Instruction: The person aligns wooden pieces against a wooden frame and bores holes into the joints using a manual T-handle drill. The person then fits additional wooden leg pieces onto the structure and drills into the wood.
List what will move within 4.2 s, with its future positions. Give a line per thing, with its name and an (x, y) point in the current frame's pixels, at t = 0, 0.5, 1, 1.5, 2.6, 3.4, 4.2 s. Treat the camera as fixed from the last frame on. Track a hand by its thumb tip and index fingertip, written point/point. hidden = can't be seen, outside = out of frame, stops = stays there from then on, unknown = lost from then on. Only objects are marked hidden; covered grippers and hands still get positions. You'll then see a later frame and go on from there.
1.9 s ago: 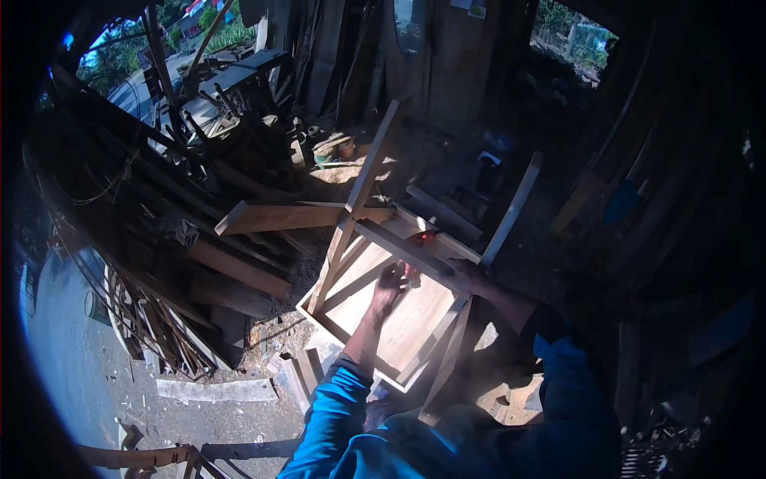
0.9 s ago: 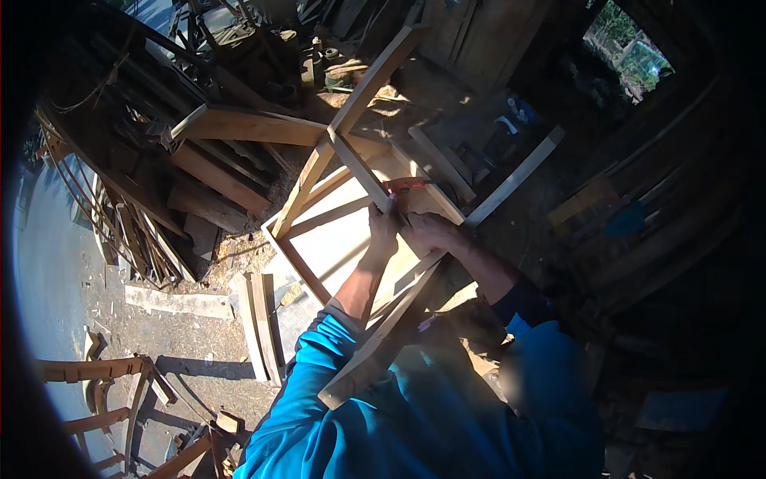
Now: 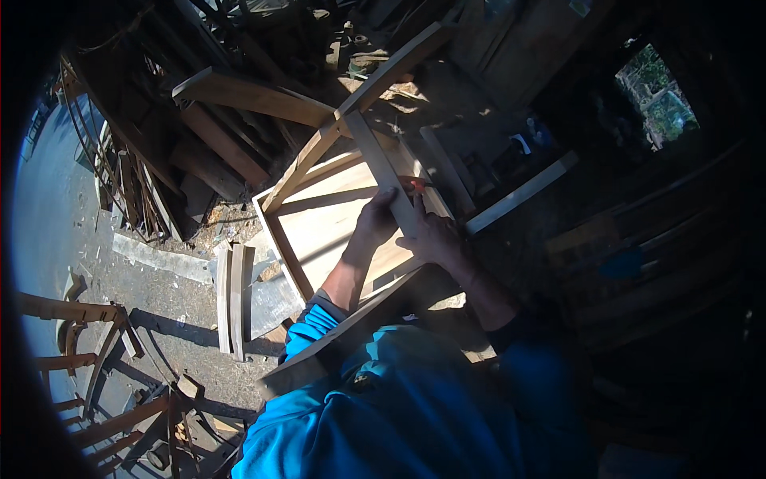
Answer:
short straight wooden crossbar: (385, 177) (384, 206) (379, 197) (375, 197) (386, 193) (384, 199) (379, 203)
left hand: (395, 183)/(411, 183) (392, 193)/(401, 191) (394, 196)/(399, 198) (349, 159)/(357, 159) (350, 131)/(360, 136) (346, 132)/(349, 131) (333, 132)/(343, 133)
right hand: (405, 238)/(421, 193) (421, 246)/(412, 210) (415, 256)/(423, 234) (413, 262)/(419, 233) (427, 258)/(425, 236) (343, 126)/(355, 123) (339, 127)/(347, 123)

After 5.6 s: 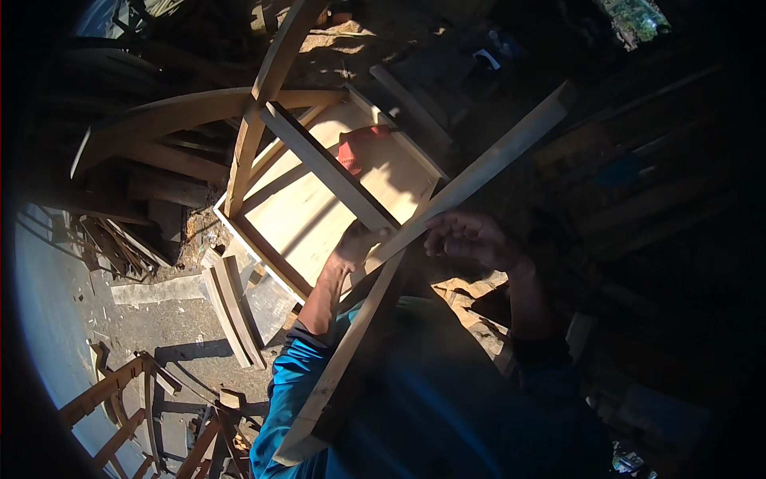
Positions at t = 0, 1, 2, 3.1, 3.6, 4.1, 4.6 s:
left hand: (385, 233)/(388, 221) (385, 224)/(391, 216) (391, 233)/(394, 217) (375, 225)/(376, 219) (356, 218)/(358, 224) (316, 248)/(310, 242) (332, 265)/(319, 245)
right hand: (441, 244)/(424, 222) (448, 254)/(446, 245) (401, 220)/(398, 203) (514, 360)/(518, 351) (517, 395)/(523, 387) (511, 387)/(515, 381) (510, 398)/(514, 393)

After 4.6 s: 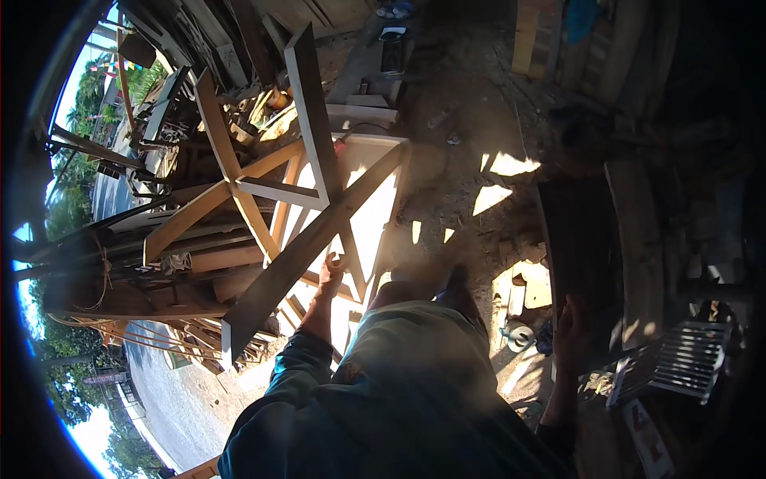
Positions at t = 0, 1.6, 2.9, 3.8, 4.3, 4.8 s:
long metal T-handle drill: hidden (507, 222) (406, 230) stops
left hand: (351, 260)/(340, 252) (354, 279)/(351, 280) (349, 240)/(337, 229) (322, 200)/(329, 199) (332, 204)/(331, 194) (323, 200)/(333, 194)
right hand: (567, 309)/(569, 300) (541, 268)/(537, 256) (461, 243)/(450, 238) (460, 246)/(452, 242) (456, 254)/(450, 247) (462, 253)/(456, 252)

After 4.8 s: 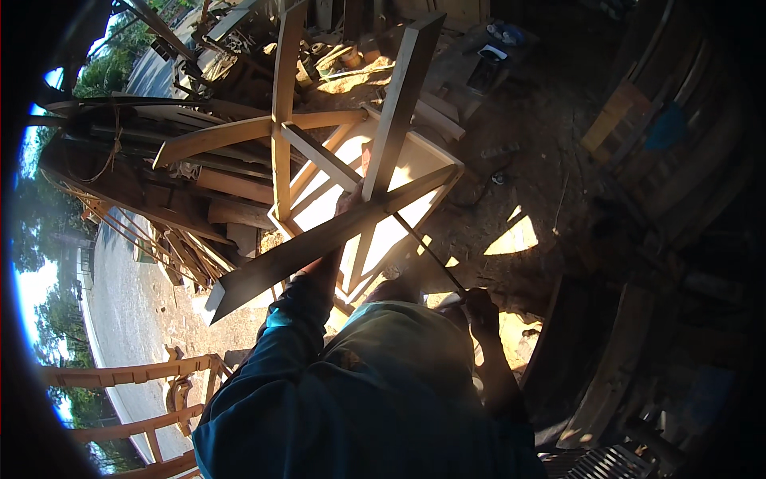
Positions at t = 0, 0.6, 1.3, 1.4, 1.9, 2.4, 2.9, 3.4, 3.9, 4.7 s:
long metal T-handle drill: (432, 255) (428, 256) (430, 250) (433, 250) (443, 252) (458, 255) hidden hidden hidden hidden
left hand: (362, 185)/(373, 183) (363, 188)/(372, 184) (378, 204)/(367, 177) (382, 206)/(370, 178) (376, 185)/(375, 185) (361, 178)/(377, 177) (384, 189)/(392, 175) (386, 188)/(394, 177) (377, 182)/(387, 173) (373, 184)/(382, 176)
right hand: (470, 303)/(465, 300) (459, 307)/(457, 293) (467, 294)/(466, 280) (470, 294)/(469, 283) (491, 284)/(495, 276) (496, 306)/(514, 278) (533, 311)/(539, 296) (513, 330)/(528, 319) (489, 324)/(509, 318) (467, 313)/(485, 286)

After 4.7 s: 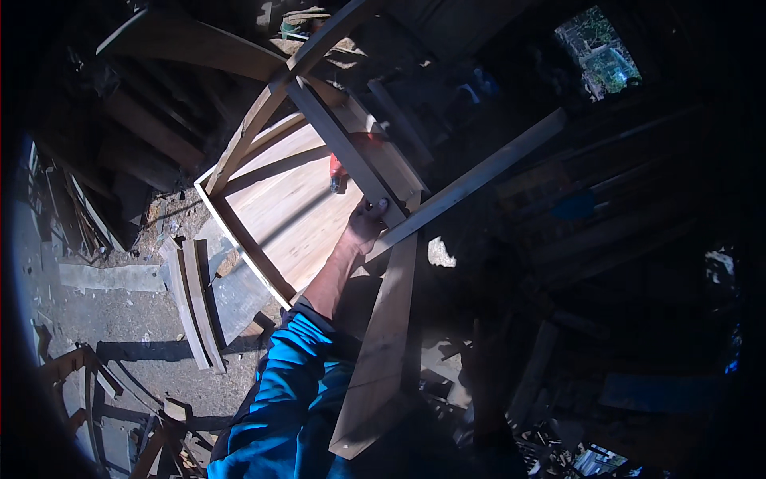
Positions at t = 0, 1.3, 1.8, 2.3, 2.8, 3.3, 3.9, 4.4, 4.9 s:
short straight wooden crossbar: (345, 150) (348, 154) (353, 153) (342, 149) (344, 150) (347, 151) (340, 147) (348, 152) (360, 154)
left hand: (387, 200)/(391, 191) (390, 196)/(387, 198) (384, 193)/(381, 197) (377, 192)/(373, 196) (378, 193)/(375, 200) (379, 188)/(380, 203) (376, 190)/(372, 196) (381, 174)/(382, 182) (387, 179)/(387, 188)
right hand: (461, 341)/(483, 320) (474, 324)/(471, 323) (464, 334)/(480, 318) (458, 315)/(456, 328) (467, 344)/(484, 325) (457, 330)/(470, 321) (470, 329)/(476, 323) (468, 341)/(476, 324) (479, 309)/(472, 324)

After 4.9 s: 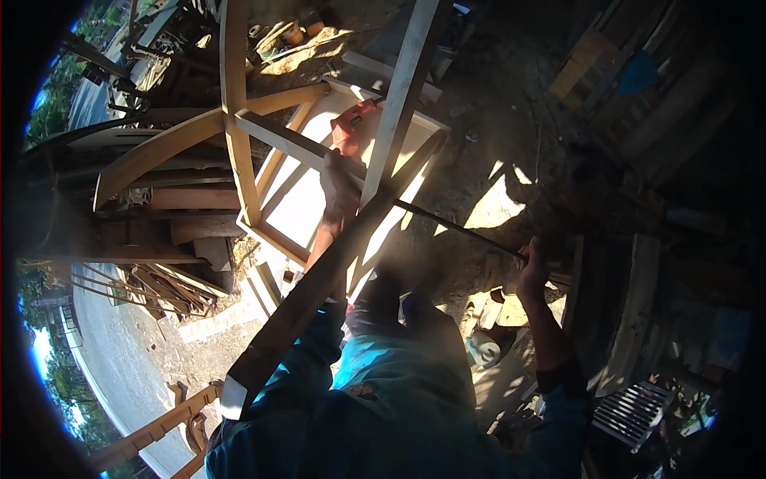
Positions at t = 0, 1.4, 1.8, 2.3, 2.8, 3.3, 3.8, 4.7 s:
long metal T-handle drill: (464, 231) (454, 245) (455, 244) (454, 240) (447, 246) (470, 242) (473, 243) (483, 259)
right hand: (526, 244)/(525, 265) (498, 269)/(484, 275) (511, 299)/(513, 270) (501, 277)/(511, 260) (507, 297)/(530, 270) (508, 286)/(525, 265) (529, 267)/(518, 276) (522, 280)/(512, 288)

